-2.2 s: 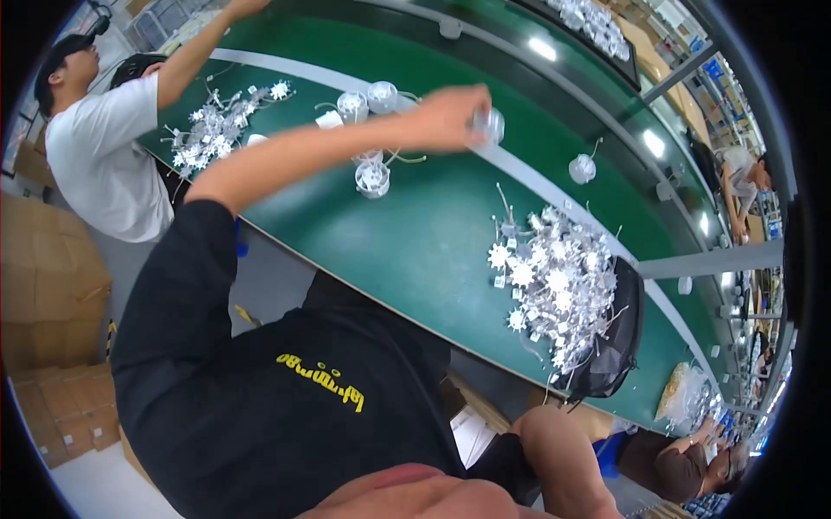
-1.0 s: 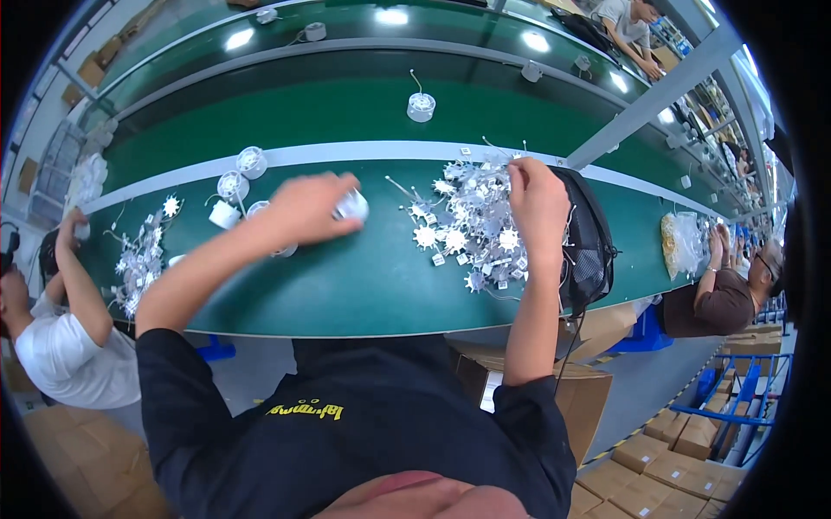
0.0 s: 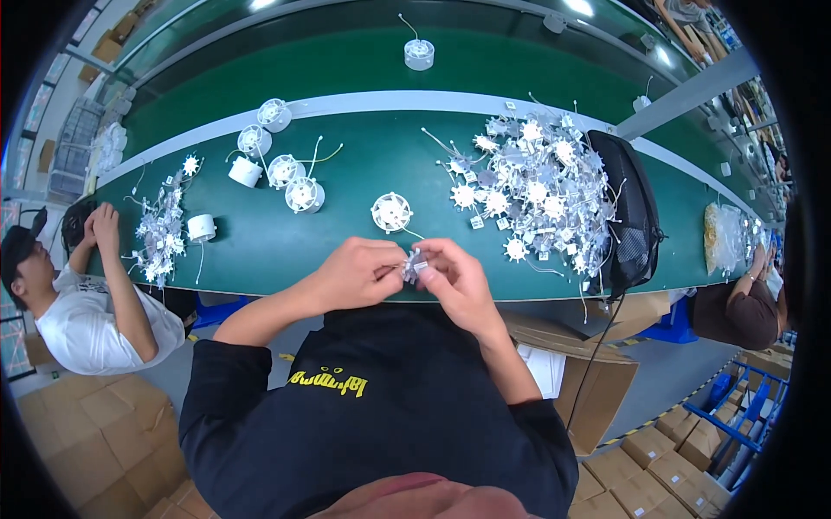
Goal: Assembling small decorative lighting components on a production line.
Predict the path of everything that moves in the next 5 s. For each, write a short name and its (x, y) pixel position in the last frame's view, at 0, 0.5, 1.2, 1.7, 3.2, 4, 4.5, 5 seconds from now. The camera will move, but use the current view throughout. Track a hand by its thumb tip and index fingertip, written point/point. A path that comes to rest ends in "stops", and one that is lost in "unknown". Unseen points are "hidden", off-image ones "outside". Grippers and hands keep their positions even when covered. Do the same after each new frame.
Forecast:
white round lamp housing: (391, 211) (395, 212) (436, 261) (414, 244) (408, 240) (404, 242) (407, 245) (392, 80)
star-shaped LED board with wire: (414, 266) (487, 239) (444, 255) (422, 240) (416, 236) (414, 240) (414, 243) (394, 80)
left hand: (401, 273)/(399, 271) (410, 244)/(404, 227) (422, 249)/(426, 236) (400, 259)/(401, 242) (395, 252)/(389, 247) (399, 259)/(392, 242) (414, 268)/(403, 238) (392, 103)/(382, 67)
right hand: (423, 261)/(424, 247) (482, 241)/(473, 244) (448, 255)/(448, 259) (429, 236)/(425, 236) (417, 238)/(425, 232) (419, 242)/(414, 226) (415, 240)/(407, 222) (476, 255)/(472, 243)

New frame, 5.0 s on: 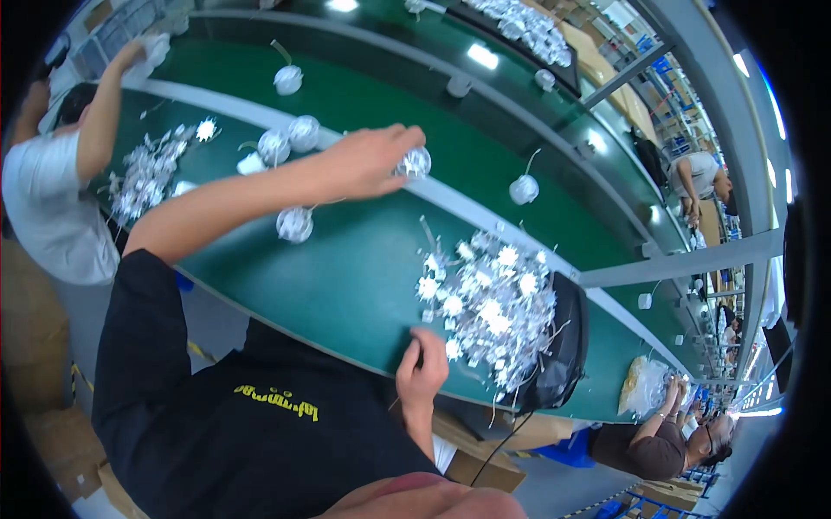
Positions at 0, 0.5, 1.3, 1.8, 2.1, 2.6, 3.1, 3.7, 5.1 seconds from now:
white round lamp housing: hidden hidden (371, 249) (371, 248) (371, 248) (371, 248) (380, 310) stops
star-shaped LED board with wire: hidden hidden hidden (358, 277) (368, 314) (387, 326) (395, 281) (386, 311) (389, 311)
left hand: (401, 180)/(409, 145) (437, 43)/(427, 27) (366, 272)/(377, 239) (357, 279)/(371, 288) (361, 307)/(371, 304) (363, 299)/(385, 287) (362, 320)/(385, 301) (362, 310)/(369, 294) (366, 314)/(360, 310)
right hand: (413, 339)/(413, 329) (409, 345)/(409, 337) (422, 247)/(432, 234) (328, 336)/(330, 328) (374, 330)/(369, 317) (393, 329)/(384, 326) (399, 284)/(399, 279) (400, 315)/(401, 311) (399, 317)/(401, 304)

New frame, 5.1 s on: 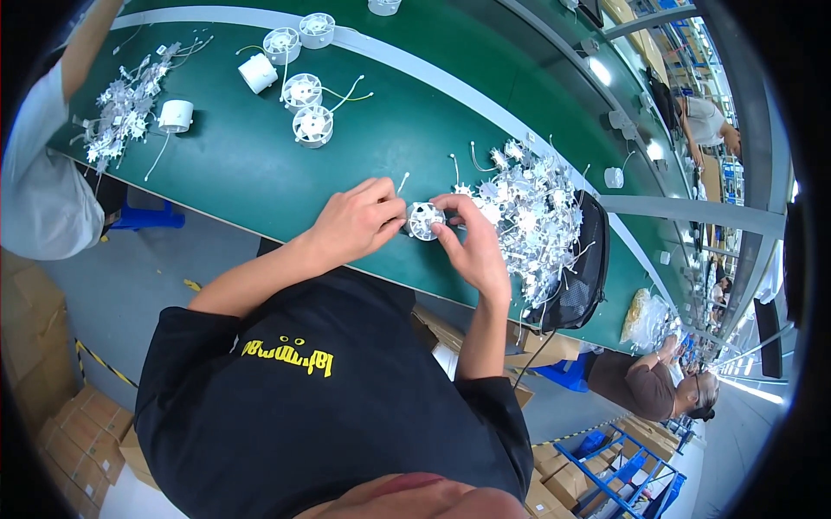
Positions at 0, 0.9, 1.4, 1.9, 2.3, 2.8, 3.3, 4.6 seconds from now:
white round lamp housing: (425, 221) (409, 228) (408, 227) (407, 229) (412, 229) (402, 233) (424, 8) hidden
star-shaped LED board with wire: (425, 219) (406, 224) (404, 225) (404, 230) (409, 231) (401, 234) (423, 7) hidden
left hand: (399, 223)/(393, 218) (398, 238)/(411, 212) (386, 233)/(400, 214) (384, 237)/(402, 216) (389, 244)/(395, 232) (394, 253)/(397, 235) (424, 18)/outside unknown
right hand: (435, 226)/(438, 212) (418, 232)/(424, 208) (408, 241)/(421, 206) (408, 245)/(423, 214) (415, 234)/(419, 209) (416, 229)/(413, 212) (437, 241)/(445, 226) (436, 250)/(437, 240)

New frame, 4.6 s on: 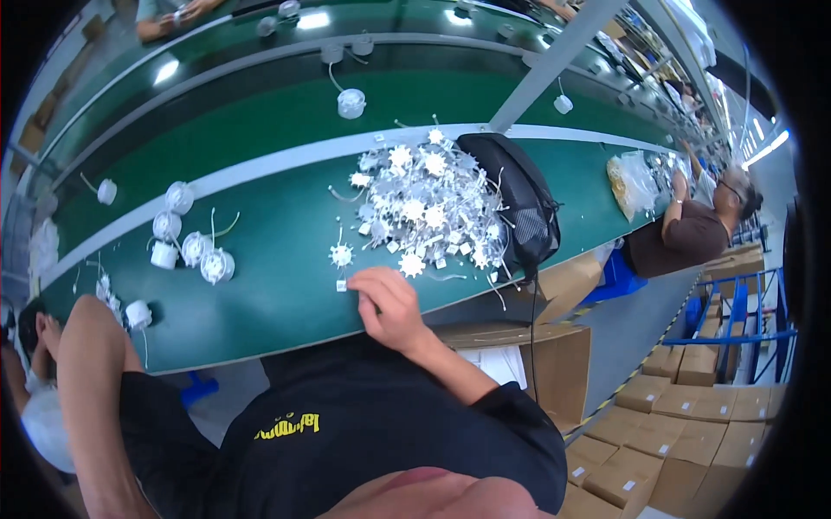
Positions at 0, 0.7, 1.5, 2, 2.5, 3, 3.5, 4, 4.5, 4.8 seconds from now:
white round lamp housing: (351, 103) (351, 103) (351, 103) (287, 119) (279, 227) (273, 227) (273, 227) (275, 225) (339, 285) (341, 279)
star-shaped LED board with wire: (340, 254) (340, 254) (340, 254) (340, 254) (332, 259) (319, 259) (345, 291) (365, 265) (334, 243) (340, 243)
right hand: (364, 289)/(355, 282) (365, 286)/(356, 279) (349, 246)/(338, 232) (343, 251)/(340, 245) (350, 243)/(348, 236) (329, 320)/(329, 316) (350, 290)/(349, 279) (365, 280)/(361, 283) (337, 248)/(338, 240) (343, 245)/(345, 240)

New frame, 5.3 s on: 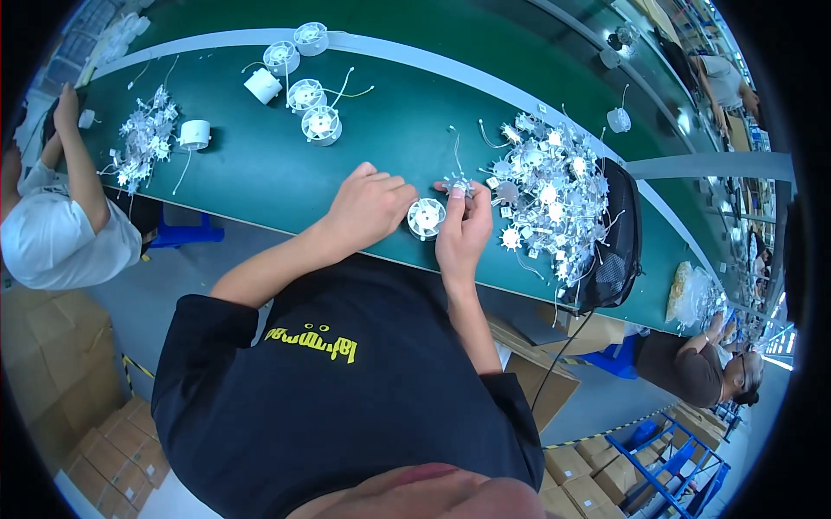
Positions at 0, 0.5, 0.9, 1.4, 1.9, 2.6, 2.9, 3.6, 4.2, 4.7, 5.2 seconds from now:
white round lamp housing: (426, 218) (437, 215) (438, 215) (439, 217) (438, 212) (426, 7) outside hidden hidden hidden hidden
star-shaped LED board with wire: (458, 187) (460, 183) (443, 217) (442, 217) (438, 213) (425, 6) outside hidden hidden hidden hidden
star-shaped LED board with wire: hidden hidden hidden hidden hidden hidden hidden (488, 135) (481, 131) (445, 190) (418, 186)
left hand: (413, 203)/(407, 201) (405, 206)/(405, 196) (421, 207)/(427, 193) (418, 214)/(416, 208) (411, 213)/(400, 215) (429, 14)/outside outside (464, 160)/(468, 145) (460, 132)/(463, 122) (435, 177)/(429, 180) (411, 189)/(401, 197)
right hand: (456, 188)/(455, 184) (457, 188)/(454, 184) (445, 224)/(445, 217) (447, 225)/(448, 219) (443, 218)/(453, 199) (486, 237)/(483, 229) (468, 249)/(468, 240) (476, 236)/(475, 231) (475, 231)/(475, 224) (442, 207)/(451, 183) (421, 210)/(432, 184)

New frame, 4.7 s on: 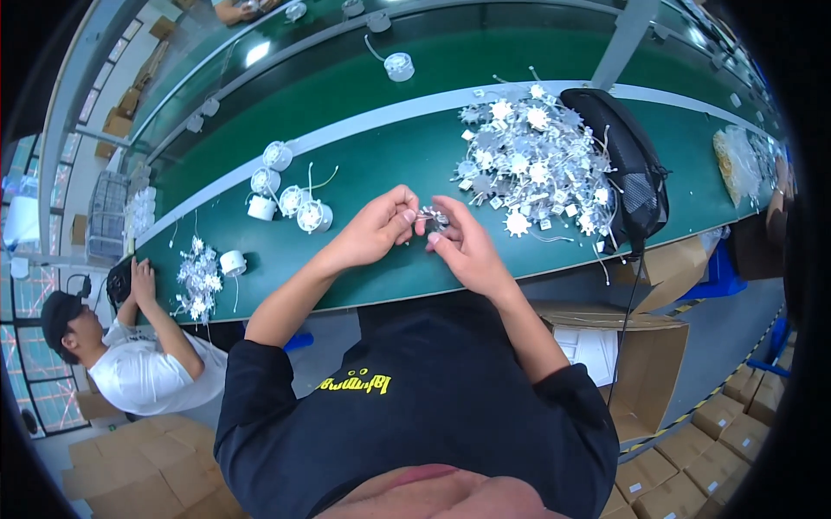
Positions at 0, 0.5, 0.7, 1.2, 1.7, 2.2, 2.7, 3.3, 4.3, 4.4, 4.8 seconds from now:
white round lamp housing: (399, 66) (399, 66) (399, 66) (399, 66) (348, 84) (432, 219) (402, 225) (399, 222) (368, 155) (366, 110) (319, 13)
star-shaped LED board with wire: (430, 218) (404, 227) (410, 239) (425, 248) (450, 216) (449, 192) (444, 202) (443, 233) (384, 176) (373, 131) (315, 17)
left hand: (415, 212)/(413, 216) (400, 232)/(397, 243) (402, 244)/(398, 249) (403, 248)/(406, 245) (347, 97)/(335, 85) (426, 251)/(439, 219) (423, 246)/(420, 233) (421, 241)/(421, 227) (382, 197)/(378, 164) (373, 146)/(369, 117) (323, 21)/(308, 14)
right hand: (435, 233)/(432, 209) (416, 244)/(413, 219) (419, 250)/(415, 225) (428, 251)/(424, 249) (453, 220)/(447, 222) (456, 195)/(449, 194) (443, 207)/(445, 207) (451, 237)/(455, 231) (486, 237)/(484, 225) (490, 244)/(487, 232) (478, 255)/(471, 245)

